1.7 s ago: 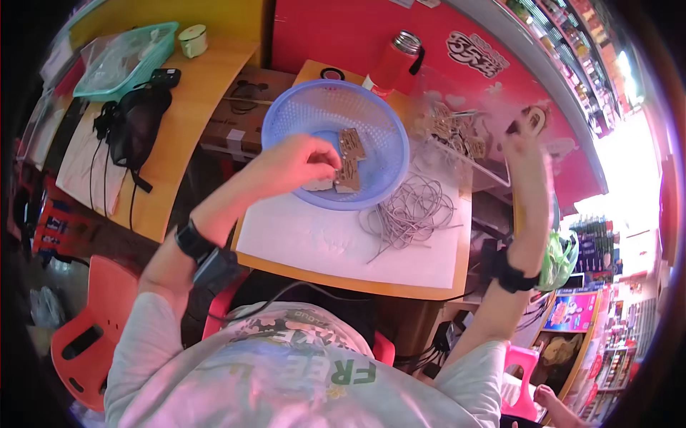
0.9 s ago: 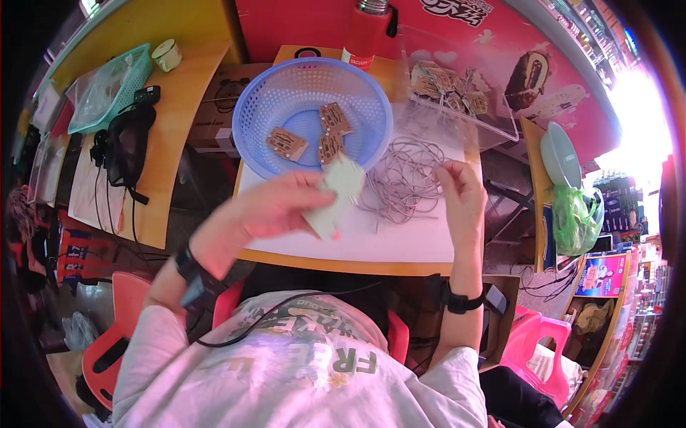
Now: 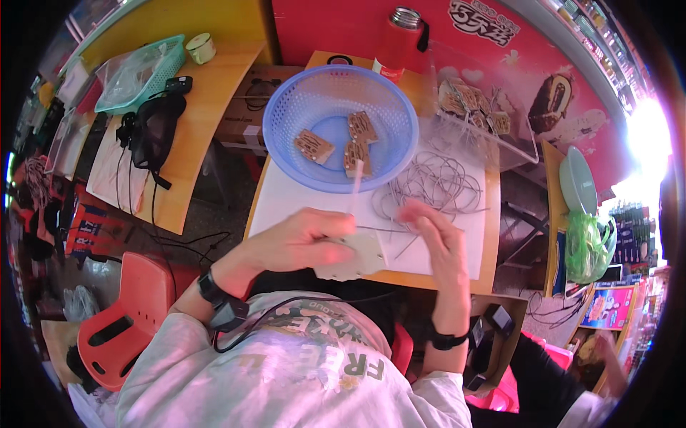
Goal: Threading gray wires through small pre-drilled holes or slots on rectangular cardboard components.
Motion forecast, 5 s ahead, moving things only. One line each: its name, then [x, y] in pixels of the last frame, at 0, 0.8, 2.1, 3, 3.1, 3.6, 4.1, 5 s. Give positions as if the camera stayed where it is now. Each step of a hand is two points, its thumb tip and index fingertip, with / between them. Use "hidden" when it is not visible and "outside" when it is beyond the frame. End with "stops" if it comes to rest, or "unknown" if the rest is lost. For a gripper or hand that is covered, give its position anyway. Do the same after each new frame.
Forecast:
brown printed cardboard tag with white back: [353, 255] [361, 256] [358, 245] [359, 255] [359, 260] [342, 262] [334, 268] [341, 261]
gray wire: [384, 230] [421, 228] [387, 225] [383, 225] [382, 226] [381, 241] [368, 229] [368, 223]
left hand: [343, 252]/[345, 245] [342, 247]/[364, 245] [341, 259]/[341, 252] [347, 268]/[350, 258] [349, 268]/[352, 258] [351, 246]/[355, 242] [346, 251]/[348, 247] [352, 247]/[363, 243]
right hand: [411, 223]/[410, 198] [384, 229]/[378, 227] [370, 254]/[372, 246] [368, 262]/[371, 256] [368, 263]/[371, 257] [366, 248]/[374, 234] [358, 250]/[360, 244] [366, 262]/[369, 247]

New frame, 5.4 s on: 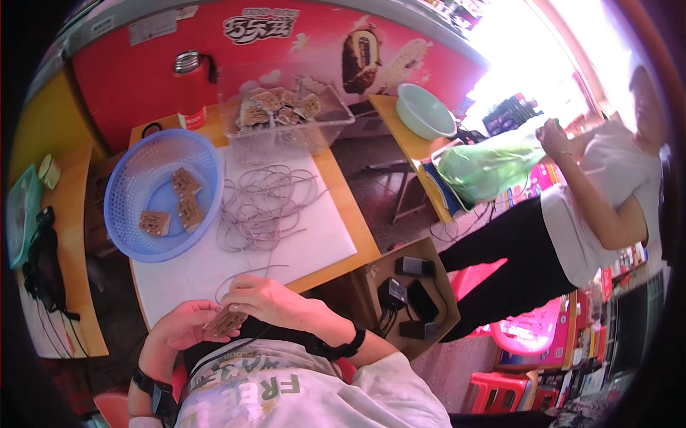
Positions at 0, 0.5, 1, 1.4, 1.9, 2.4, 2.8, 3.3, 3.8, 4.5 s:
brown printed cardboard tag with white back: [225, 320] [229, 325] [235, 324] [219, 297] [211, 300] [211, 304] [208, 311] [223, 320] [210, 298] [217, 314]
gray wire: [234, 276] [226, 278] [222, 280] [227, 278] [218, 278] [217, 284] [216, 285] [245, 326] [212, 315] [232, 313]
left hand: [213, 310]/[224, 310] [212, 308]/[231, 315] [225, 319]/[240, 318] [210, 310]/[211, 299] [211, 319]/[208, 311] [213, 324]/[210, 312] [211, 317]/[214, 309] [218, 309]/[226, 307] [197, 295]/[203, 290] [201, 307]/[209, 302]
right hand: [237, 305]/[228, 297] [242, 311]/[227, 306] [253, 307]/[234, 307] [250, 291]/[234, 273] [233, 304]/[225, 299] [231, 308]/[225, 303] [230, 308]/[224, 304] [239, 313]/[223, 308] [286, 362]/[296, 357] [259, 330]/[255, 332]

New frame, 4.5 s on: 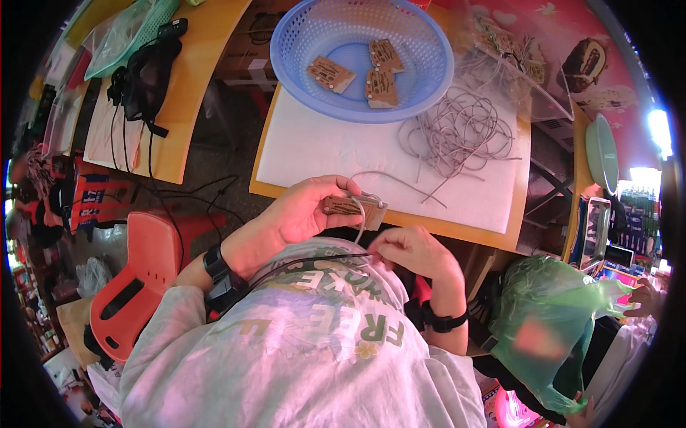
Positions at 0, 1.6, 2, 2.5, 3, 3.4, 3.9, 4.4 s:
brown printed cardboard tag with white back: [355, 209] [358, 210] [364, 183] [366, 174] [366, 175] [368, 170] [368, 168] [375, 173]
gray wire: [362, 214] [410, 192] [411, 163] [406, 158] [410, 153] [405, 142] [404, 140] [410, 144]
left hand: [341, 191]/[354, 191] [347, 191]/[359, 194] [346, 169]/[360, 165] [348, 167]/[361, 160] [350, 166]/[364, 159] [352, 163]/[362, 156] [354, 170]/[363, 162] [362, 180]/[367, 167]
right hand: [380, 249]/[371, 246] [505, 188]/[499, 171] [394, 205]/[397, 202] [379, 201]/[385, 198] [383, 193]/[387, 194] [370, 189]/[377, 193] [372, 189]/[378, 190] [380, 186]/[387, 177]

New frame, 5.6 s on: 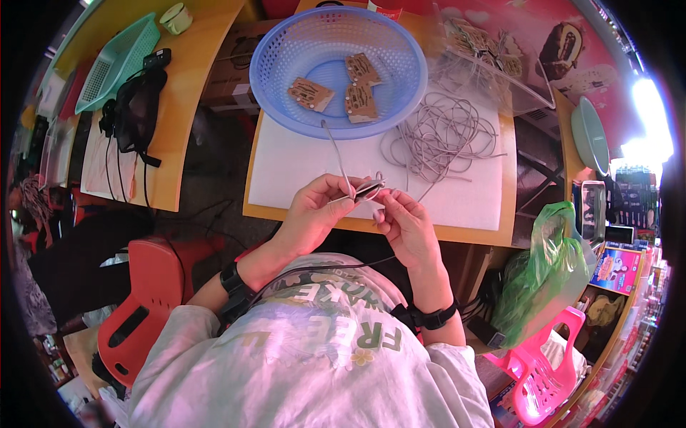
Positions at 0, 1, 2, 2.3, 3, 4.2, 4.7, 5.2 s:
brown printed cardboard tag with white back: [367, 194] [354, 217] [345, 217] [351, 217] [347, 224] [347, 225] [350, 236] [351, 238]
gray wire: [373, 184] [358, 205] [339, 199] [340, 201] [346, 207] [349, 208] [349, 215] [355, 220]
left hand: [348, 201]/[349, 192] [353, 224]/[365, 214] [326, 199]/[339, 197] [325, 203]/[338, 203] [332, 225]/[336, 216] [336, 225]/[339, 216] [335, 216]/[341, 217] [339, 230]/[341, 227]
right hand: [395, 190]/[384, 189] [382, 189]/[372, 183] [359, 215]/[353, 200] [358, 219]/[355, 205] [356, 219]/[351, 212] [354, 224]/[350, 215] [357, 226]/[351, 217] [361, 230]/[356, 221]

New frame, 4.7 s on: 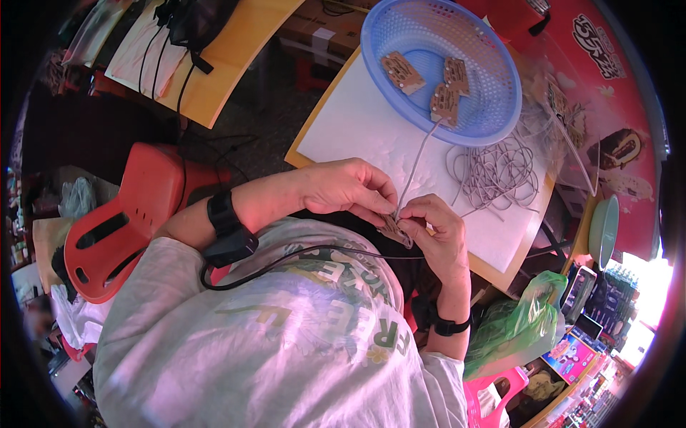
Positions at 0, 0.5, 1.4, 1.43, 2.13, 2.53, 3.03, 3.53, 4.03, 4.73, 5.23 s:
brown printed cardboard tag with white back: [393, 229] [394, 231] [383, 237] [383, 237] [370, 245] [369, 245] [367, 253] [382, 232] [392, 215] [392, 213] [391, 199]
gray wire: [400, 208] [402, 215] [390, 202] [390, 200] [383, 220] [391, 227] [411, 233] [404, 210] [407, 200] [406, 201] [403, 195]
left hand: [388, 204]/[393, 207] [388, 219]/[390, 217] [384, 213]/[386, 217] [383, 213]/[386, 217] [377, 220]/[384, 221] [376, 220]/[382, 220] [376, 232]/[384, 231] [383, 213]/[386, 209] [388, 206]/[391, 199] [388, 205]/[391, 199] [391, 200]/[391, 194]
right hand: [403, 221]/[401, 210] [404, 226]/[403, 216] [395, 222]/[396, 212] [396, 221]/[396, 211] [394, 229]/[397, 224] [505, 226]/[501, 221] [455, 171]/[428, 158] [409, 240]/[410, 237] [402, 227]/[402, 231] [399, 224]/[397, 229] [398, 210]/[402, 212]

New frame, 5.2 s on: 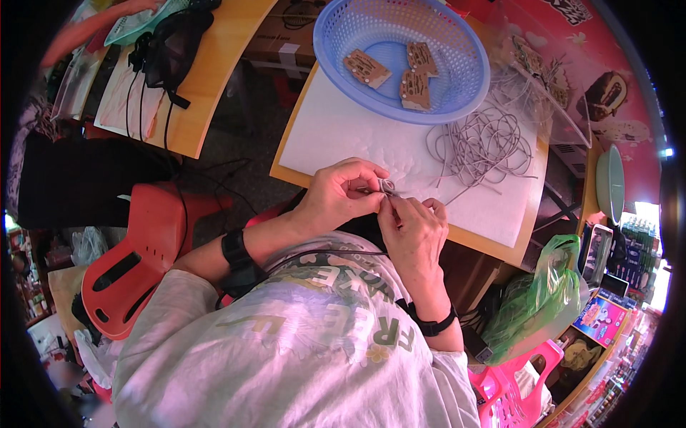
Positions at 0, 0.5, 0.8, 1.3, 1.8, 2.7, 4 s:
brown printed cardboard tag with white back: [375, 193] [366, 191] [376, 217] [373, 234] [371, 214] [371, 214] [389, 219]
gray wire: [387, 186] [397, 221] [412, 184] [404, 164] [409, 176] [414, 188] [431, 197]
left hand: [376, 194]/[374, 187] [375, 197]/[377, 192] [373, 201]/[375, 185] [379, 203]/[385, 197] [373, 195]/[388, 202] [375, 200]/[383, 207] [390, 219]/[398, 219]
right hand: [385, 202]/[389, 203] [389, 195]/[390, 185] [473, 152]/[463, 152] [403, 191]/[389, 190] [404, 189]/[389, 180] [430, 186]/[411, 178] [460, 176]/[450, 168]

